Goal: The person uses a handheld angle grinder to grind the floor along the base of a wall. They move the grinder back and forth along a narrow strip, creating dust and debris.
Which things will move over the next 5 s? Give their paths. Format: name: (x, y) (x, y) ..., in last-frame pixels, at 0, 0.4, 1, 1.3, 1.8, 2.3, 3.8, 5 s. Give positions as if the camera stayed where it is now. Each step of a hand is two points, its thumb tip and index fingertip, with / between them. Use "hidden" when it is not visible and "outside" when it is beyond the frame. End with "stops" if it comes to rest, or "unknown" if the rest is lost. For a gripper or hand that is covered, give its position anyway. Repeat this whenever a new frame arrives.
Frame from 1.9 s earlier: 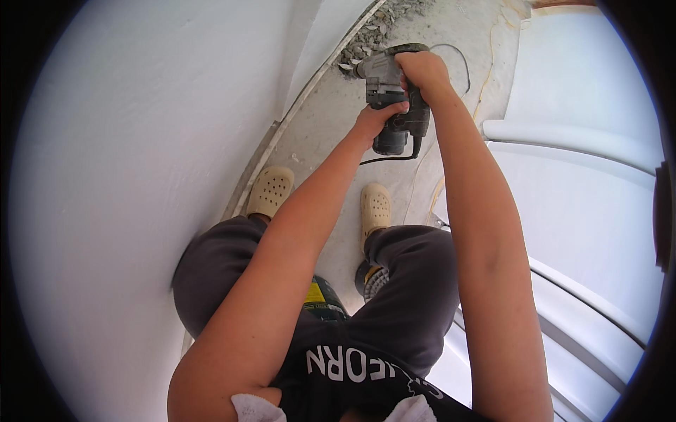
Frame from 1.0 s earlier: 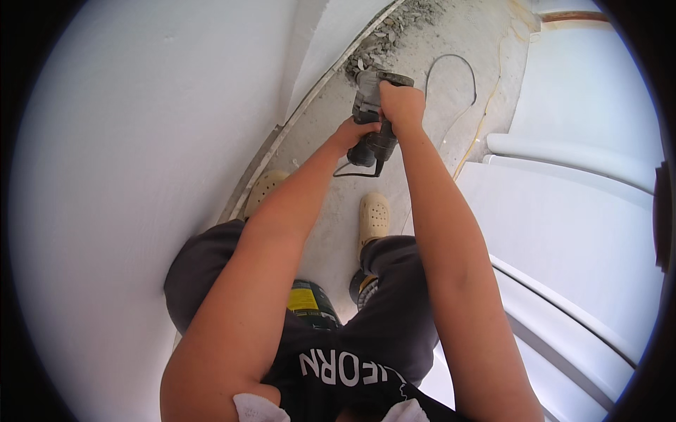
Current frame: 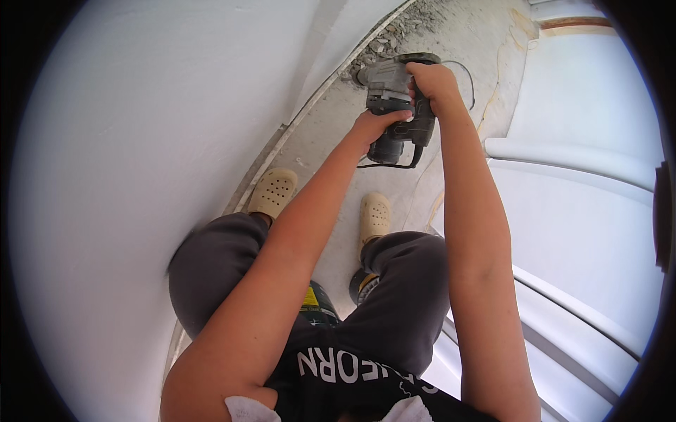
gray and black corded rotary hammer: (393, 101) (375, 87) (368, 91) (366, 118) (346, 114) (348, 112) (405, 97) (361, 142)
left hand: (409, 113)/(404, 109) (387, 94)/(385, 100) (376, 99)/(379, 102) (358, 121)/(361, 119) (333, 130)/(337, 129) (335, 129)/(339, 128) (415, 104)/(410, 111) (361, 165)/(350, 146)
right hand: (405, 69)/(408, 80) (376, 51)/(383, 64) (369, 59)/(371, 73) (344, 84)/(344, 87) (319, 99)/(316, 101) (321, 96)/(322, 99) (419, 62)/(417, 73) (377, 140)/(374, 151)

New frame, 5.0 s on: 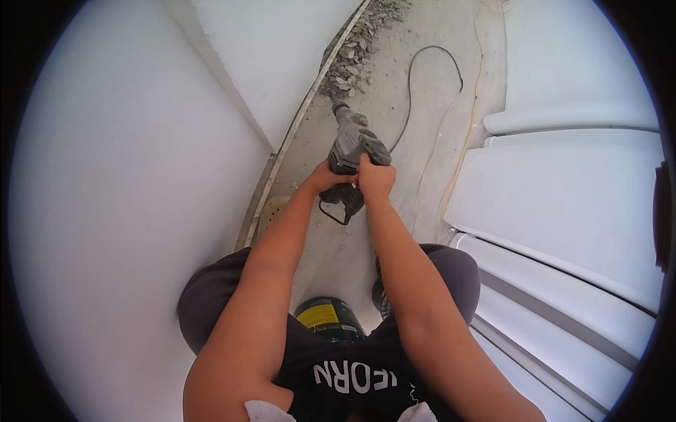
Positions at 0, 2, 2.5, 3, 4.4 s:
gray and black corded rotary hammer: (351, 156) (369, 129) (366, 127) (364, 120) (348, 129)
left hand: (355, 179)/(343, 160) (389, 142)/(383, 133) (385, 139)/(377, 132) (383, 135)/(376, 126) (364, 132)/(363, 124)
right hand: (363, 154)/(363, 164) (379, 98)/(383, 112) (373, 96)/(376, 115) (374, 89)/(373, 106) (340, 99)/(350, 105)

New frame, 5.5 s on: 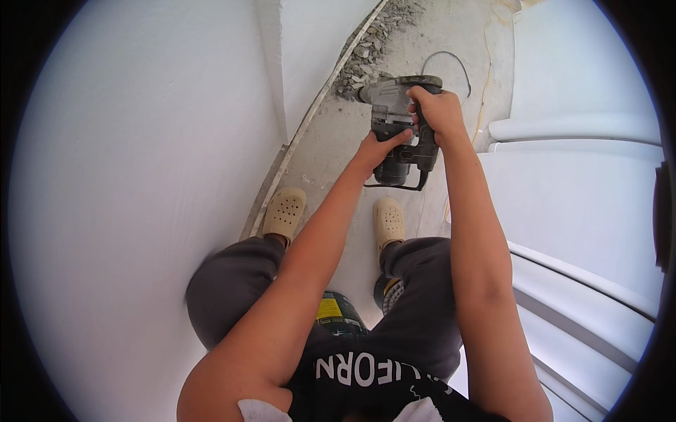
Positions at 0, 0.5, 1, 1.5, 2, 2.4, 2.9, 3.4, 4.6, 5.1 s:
gray and black corded rotary hammer: (395, 121) (394, 127) (393, 116) (393, 106) (391, 104) (389, 103) (379, 122) (372, 137) (391, 122) (388, 118)
left hand: (409, 134)/(398, 126) (411, 141)/(409, 136) (405, 126)/(406, 128) (406, 118)/(407, 121) (403, 116)/(404, 119) (400, 114)/(402, 119) (390, 131)/(389, 130) (383, 151)/(381, 146) (408, 137)/(403, 135) (406, 132)/(399, 128)
right hand: (411, 93)/(412, 104) (407, 92)/(411, 103) (395, 77)/(398, 86) (397, 71)/(398, 80) (393, 69)/(394, 81) (390, 70)/(392, 82) (384, 94)/(384, 108) (385, 117)/(387, 131) (404, 83)/(405, 94) (399, 80)/(403, 94)

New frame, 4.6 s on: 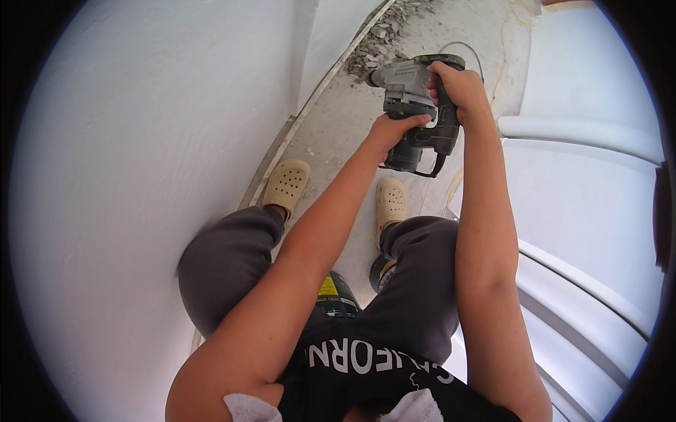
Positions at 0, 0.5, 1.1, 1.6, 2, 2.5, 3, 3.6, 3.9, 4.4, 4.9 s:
gray and black corded rotary hammer: (411, 103) (409, 99) (406, 99) (401, 93) (399, 93) (395, 86) (380, 104) (432, 97) (432, 100) (409, 116) (407, 107)
left hand: (426, 121)/(419, 118) (426, 116)/(417, 111) (423, 115)/(415, 110) (416, 110)/(406, 107) (412, 108)/(403, 107) (409, 100)/(401, 102) (388, 112)/(385, 107) (446, 115)/(439, 104) (442, 121)/(430, 113) (426, 137)/(418, 127) (422, 119)/(416, 117)
right hand: (431, 67)/(430, 78) (427, 64)/(428, 78) (426, 63)/(426, 80) (417, 61)/(419, 70) (416, 63)/(417, 71) (406, 45)/(405, 55) (382, 73)/(386, 84) (460, 70)/(456, 77) (454, 69)/(450, 78) (432, 86)/(433, 99) (414, 69)/(415, 78)

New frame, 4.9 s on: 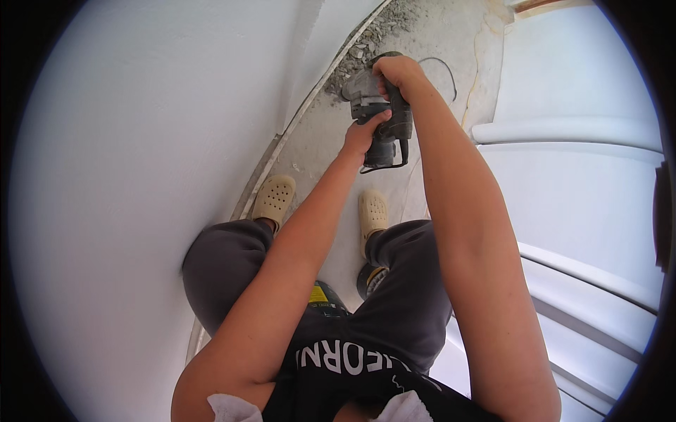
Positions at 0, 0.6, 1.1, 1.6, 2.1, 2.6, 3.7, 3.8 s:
gray and black corded rotary hammer: (374, 105) (379, 97) (362, 109) (369, 100) (363, 98) (359, 99) (360, 83) (362, 83)
left hand: (387, 112)/(385, 116) (393, 106)/(385, 113) (370, 118)/(368, 119) (386, 112)/(381, 113) (382, 109)/(376, 111) (375, 105)/(372, 112) (371, 84)/(368, 99) (373, 86)/(368, 101)
right hand: (375, 72)/(377, 80) (385, 66)/(388, 70) (366, 82)/(367, 96) (373, 64)/(377, 76) (368, 60)/(372, 72) (357, 64)/(361, 69) (364, 40)/(366, 45) (366, 42)/(367, 46)

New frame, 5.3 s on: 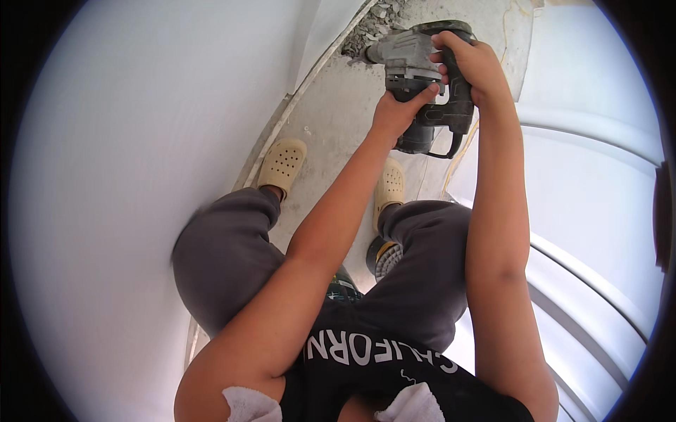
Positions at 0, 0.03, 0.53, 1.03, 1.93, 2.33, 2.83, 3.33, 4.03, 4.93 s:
gray and black corded rotary hammer: (416, 78) (413, 78) (392, 83) (394, 69) (394, 66) (395, 69) (385, 75) (378, 86) (420, 87) (416, 76)
left hand: (432, 91)/(416, 86) (430, 93)/(413, 88) (405, 93)/(404, 91) (407, 79)/(407, 84) (408, 74)/(407, 81) (409, 78)/(405, 82) (400, 85)/(394, 86) (391, 96)/(388, 94) (439, 101)/(429, 97) (432, 85)/(428, 87)
right hand: (432, 37)/(431, 50) (431, 39)/(431, 52) (391, 46)/(400, 65) (392, 26)/(397, 32) (395, 18)/(396, 28) (397, 29)/(402, 38) (386, 40)/(392, 52) (385, 59)/(387, 74) (439, 51)/(438, 63) (417, 32)/(426, 49)

